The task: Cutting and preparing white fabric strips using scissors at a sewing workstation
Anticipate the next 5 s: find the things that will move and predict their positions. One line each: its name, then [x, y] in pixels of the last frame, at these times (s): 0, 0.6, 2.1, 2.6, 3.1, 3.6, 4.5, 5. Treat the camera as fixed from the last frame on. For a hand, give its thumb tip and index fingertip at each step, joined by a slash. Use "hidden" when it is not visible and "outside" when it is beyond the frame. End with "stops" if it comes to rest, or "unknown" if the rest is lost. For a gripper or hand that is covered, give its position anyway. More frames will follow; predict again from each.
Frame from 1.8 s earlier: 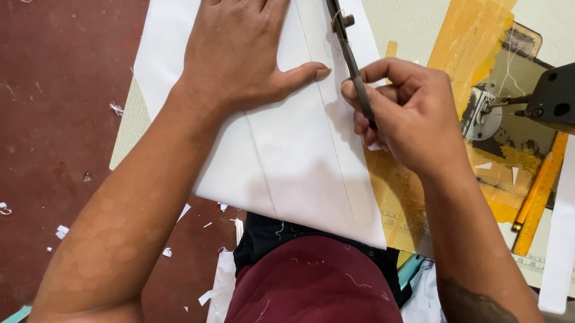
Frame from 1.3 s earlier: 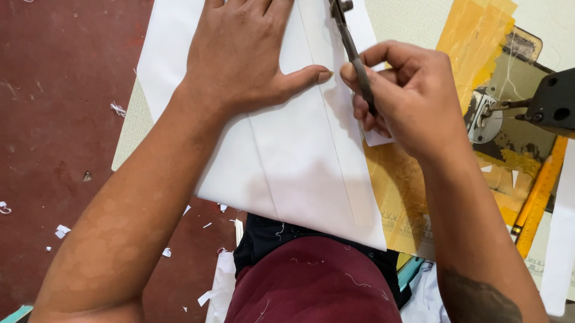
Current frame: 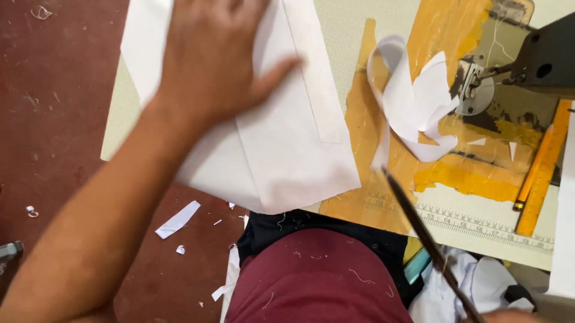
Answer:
large dark tailor's scissors: [438, 260] [369, 241] [347, 200] [329, 158] [317, 119] [299, 84] [265, 25] [266, 3]
right hand: [457, 287]/[447, 265] [389, 315]/[380, 294] [362, 275]/[356, 251] [345, 233]/[341, 213] [334, 194]/[332, 187] [321, 154]/[316, 151] [285, 71]/[291, 86] [262, 10]/[266, 32]

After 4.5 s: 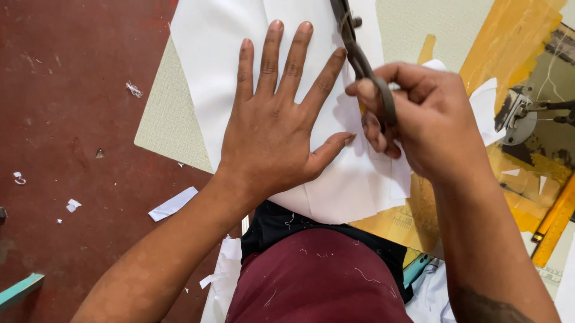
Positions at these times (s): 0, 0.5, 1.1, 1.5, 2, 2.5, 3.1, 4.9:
large dark tailor's scissors: [349, 34] [355, 12] [386, 4] outside [470, 38] [481, 43] stops
folded white fabric piece: [310, 72] [310, 72] [310, 72] [310, 72] [294, 86] [262, 290] [354, 182] hidden
white fabric strip with interfacing: [370, 45] [370, 45] [370, 45] [394, 148] [498, 54] [519, 61] stops
left hand: [353, 133]/[344, 46] [354, 134]/[356, 63] [353, 135]/[359, 67] [346, 131]/[342, 73] [306, 136]/[276, 128] outside/[226, 304] [192, 123]/[189, 114] unknown
right hand: [357, 84]/[356, 99] [348, 18]/[340, 39] outside/[349, 2] [390, 5]/[397, 21] [449, 108]/[478, 85] [335, 209]/[335, 200] [514, 242]/[500, 217] [416, 263]/[436, 247]

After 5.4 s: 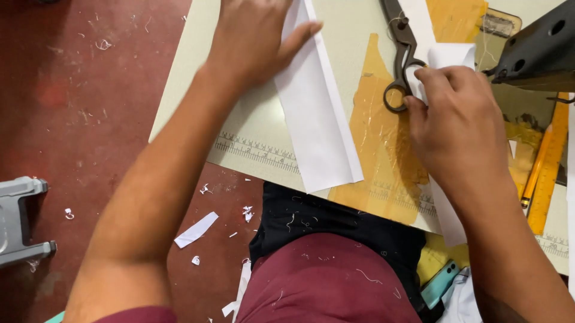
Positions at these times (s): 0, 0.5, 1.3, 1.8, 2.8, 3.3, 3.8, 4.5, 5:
large dark tailor's scissors: [402, 34] [402, 53] [417, 242] [378, 228] [361, 200] [356, 182] [346, 138] outside [354, 32]
folded white fabric piece: [310, 99] [324, 89] [324, 89] [324, 89] [324, 89] [311, 75] [301, 68] [307, 51] [307, 51]
curled white fabric offcut: [449, 58] [424, 52] [418, 141] [392, 169] [397, 164] [382, 160] [382, 155] [330, 52] [284, 120]
left hand: [318, 21]/[291, 0] [322, 92]/[305, 31] [329, 126]/[312, 58] [328, 130]/[311, 59] [329, 150]/[307, 68] [335, 179]/[316, 94] [334, 181]/[312, 89] [325, 180]/[302, 85] [323, 173]/[294, 76]
right hand: [411, 99]/[424, 68] [413, 99]/[427, 106] [489, 306]/[418, 289] [441, 277]/[387, 255] [413, 254]/[374, 239] [404, 242]/[371, 222] [397, 189]/[366, 181] outside unknown

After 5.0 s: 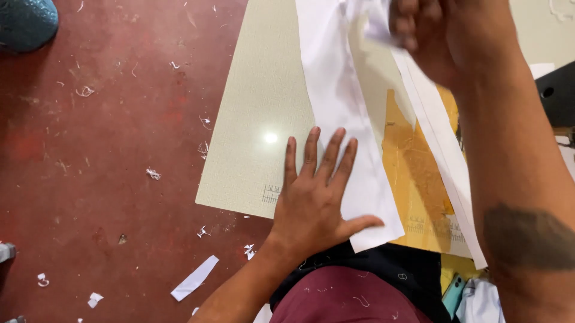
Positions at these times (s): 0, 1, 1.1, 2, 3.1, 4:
large dark tailor's scissors: [410, 103] [550, 286] [528, 288] outside outside outside
curled white fabric offcut: [318, 166] [242, 268] [218, 261] [255, 249] stops
white fabric strip with interfacing: [436, 135] [436, 135] [436, 135] [436, 135] outside outside
left hand: [382, 223]/[351, 140] [234, 281]/[238, 280] [211, 290]/[207, 282] [469, 113]/[498, 100] [531, 137]/[497, 120] [485, 150]/[475, 159]

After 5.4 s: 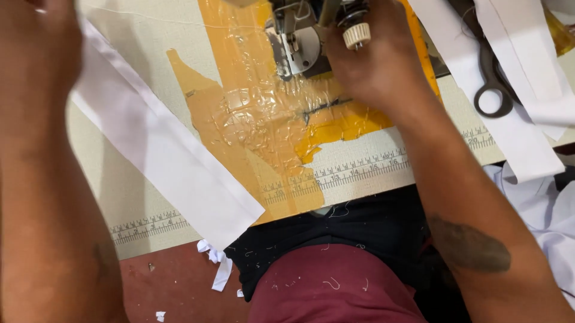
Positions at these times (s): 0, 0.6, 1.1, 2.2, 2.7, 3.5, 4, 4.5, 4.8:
large dark tailor's scissors: [485, 56] [485, 56] [485, 56] [486, 46] [497, 57] [355, 141] [425, 70] [414, 57] [415, 56]
left hand: outside/[49, 15] [305, 73]/[255, 51] [333, 179]/[335, 178] [289, 68]/[290, 70] [277, 65]/[277, 65] [271, 55]/[273, 62] [272, 35]/[269, 31] stops
right hand: [327, 26]/outside [344, 139]/[339, 133] [330, 147]/[323, 129] [505, 96]/[521, 82] [543, 105]/[526, 95] [382, 206]/[377, 188] [432, 122]/[450, 89] [419, 98]/[433, 64] [419, 98]/[433, 66]

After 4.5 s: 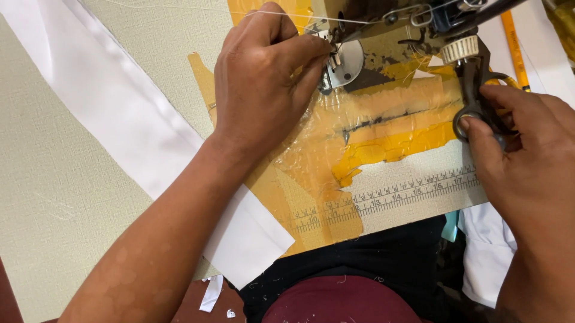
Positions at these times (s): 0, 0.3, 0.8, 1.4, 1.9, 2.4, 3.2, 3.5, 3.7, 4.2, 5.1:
large dark tailor's scissors: [474, 79] [474, 77] [471, 77] [478, 76] [486, 76] stops
folded white fabric piece: [130, 121] [130, 121] [130, 121] [130, 121] [130, 121] [130, 121] [130, 121] [176, 162] [204, 168] [227, 204] [288, 281]
left hand: [326, 50]/[328, 45] [325, 49]/[329, 44] [326, 50]/[330, 45] [328, 50]/[327, 49] [330, 57]/[319, 65] [331, 54]/[324, 61] [308, 54]/[297, 73] [152, 39]/[151, 24] [140, 129]/[124, 92] [154, 222]/[142, 222] outside
right hand: [470, 121]/[489, 87] [470, 121]/[489, 89] [470, 124]/[488, 91] [394, 86]/[397, 63] [357, 57]/[360, 37] [353, 57]/[352, 38] [373, 171]/[370, 151] [266, 284]/[249, 260] [319, 252]/[320, 218] [353, 214]/[360, 206] [450, 261]/[450, 242]

